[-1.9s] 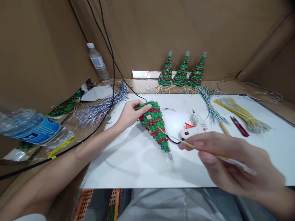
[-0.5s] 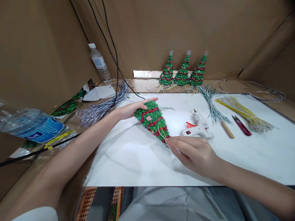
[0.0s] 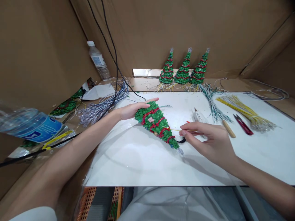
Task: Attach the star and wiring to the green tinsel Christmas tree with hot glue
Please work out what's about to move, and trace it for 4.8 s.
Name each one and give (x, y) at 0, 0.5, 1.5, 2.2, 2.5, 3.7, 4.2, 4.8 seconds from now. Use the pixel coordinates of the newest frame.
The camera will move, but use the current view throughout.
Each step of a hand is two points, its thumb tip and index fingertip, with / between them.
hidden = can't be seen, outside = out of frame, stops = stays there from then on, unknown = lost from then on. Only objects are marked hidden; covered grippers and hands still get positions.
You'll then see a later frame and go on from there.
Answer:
yellow and white LED wire: (177, 130) (169, 132) (176, 130) (177, 134) (175, 132) (173, 129) stops
left hand: (152, 107)/(159, 99) (152, 107)/(159, 101) (154, 111)/(162, 103) (155, 111)/(162, 104) (154, 111)/(162, 104) (152, 110)/(159, 102) (152, 103)/(157, 98) (158, 119)/(159, 123)
right hand: (186, 132)/(182, 132) (184, 141)/(179, 144) (186, 131)/(190, 139) (183, 136)/(189, 143) (183, 133)/(188, 139) (181, 131)/(183, 138) (180, 131)/(180, 134) (182, 130)/(183, 135)

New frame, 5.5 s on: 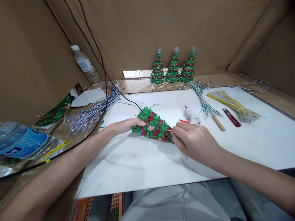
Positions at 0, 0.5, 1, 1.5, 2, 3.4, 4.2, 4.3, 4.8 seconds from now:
yellow and white LED wire: (168, 130) (169, 131) (170, 132) (176, 137) (170, 134) stops
right hand: (176, 132)/(179, 140) (176, 133)/(179, 141) (179, 135)/(175, 138) (178, 139)/(172, 139) (178, 144)/(169, 141) (172, 134)/(168, 136) (172, 134)/(169, 134) (173, 136)/(171, 136) (172, 135)/(170, 137)

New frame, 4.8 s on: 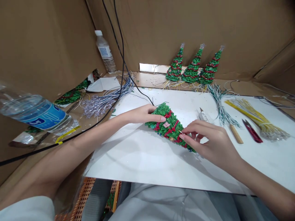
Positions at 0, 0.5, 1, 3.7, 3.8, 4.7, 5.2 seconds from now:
white hot glue gun: (203, 117) (203, 117) (203, 117) (203, 119) (205, 117) (202, 113) (225, 101)
left hand: (168, 122)/(168, 127) (168, 122)/(167, 127) (167, 122)/(164, 127) (160, 120)/(161, 129) (162, 123)/(163, 130) (161, 128)/(163, 134) (162, 127)/(166, 134)
right hand: (186, 136)/(184, 137) (187, 134)/(183, 136) (184, 132)/(181, 134) (208, 131)/(194, 122) (211, 128)/(197, 120) (202, 128)/(192, 117) (220, 110)/(212, 103)

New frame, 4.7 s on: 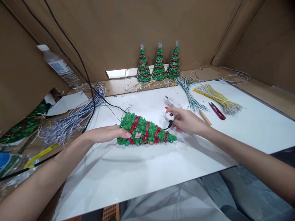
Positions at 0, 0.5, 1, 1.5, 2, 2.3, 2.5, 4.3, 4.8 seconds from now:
white hot glue gun: (173, 110) (184, 95) (186, 95) (189, 94) (189, 100) (188, 99) (188, 98) (200, 136) (200, 137)
left hand: (132, 138)/(139, 143) (132, 138)/(142, 141) (136, 135)/(144, 131) (136, 136)/(144, 134) (135, 138)/(142, 139) stops
right hand: (176, 123)/(165, 116) (182, 105)/(175, 99) unknown

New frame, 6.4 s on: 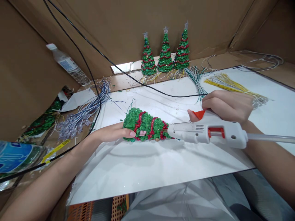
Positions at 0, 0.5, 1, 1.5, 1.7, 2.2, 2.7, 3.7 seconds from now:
white hot glue gun: (210, 130) (210, 135) (210, 145) (210, 145) (211, 142) (213, 140) (214, 140) (210, 127)
right hand: (191, 115)/(206, 113) (200, 111)/(208, 116) (199, 115)/(207, 122) (198, 115)/(208, 121) (209, 115)/(209, 119) (205, 111)/(210, 118) (210, 111)/(211, 117) (198, 110)/(207, 114)

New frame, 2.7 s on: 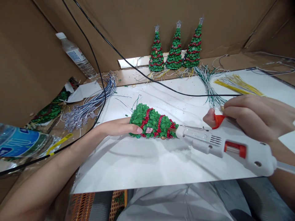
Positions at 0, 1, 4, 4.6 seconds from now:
white hot glue gun: (228, 142) (223, 128) (210, 115) (195, 97)
right hand: (226, 111)/(225, 118) (210, 109)/(220, 114) (203, 113)/(214, 109) (197, 100)/(193, 94)

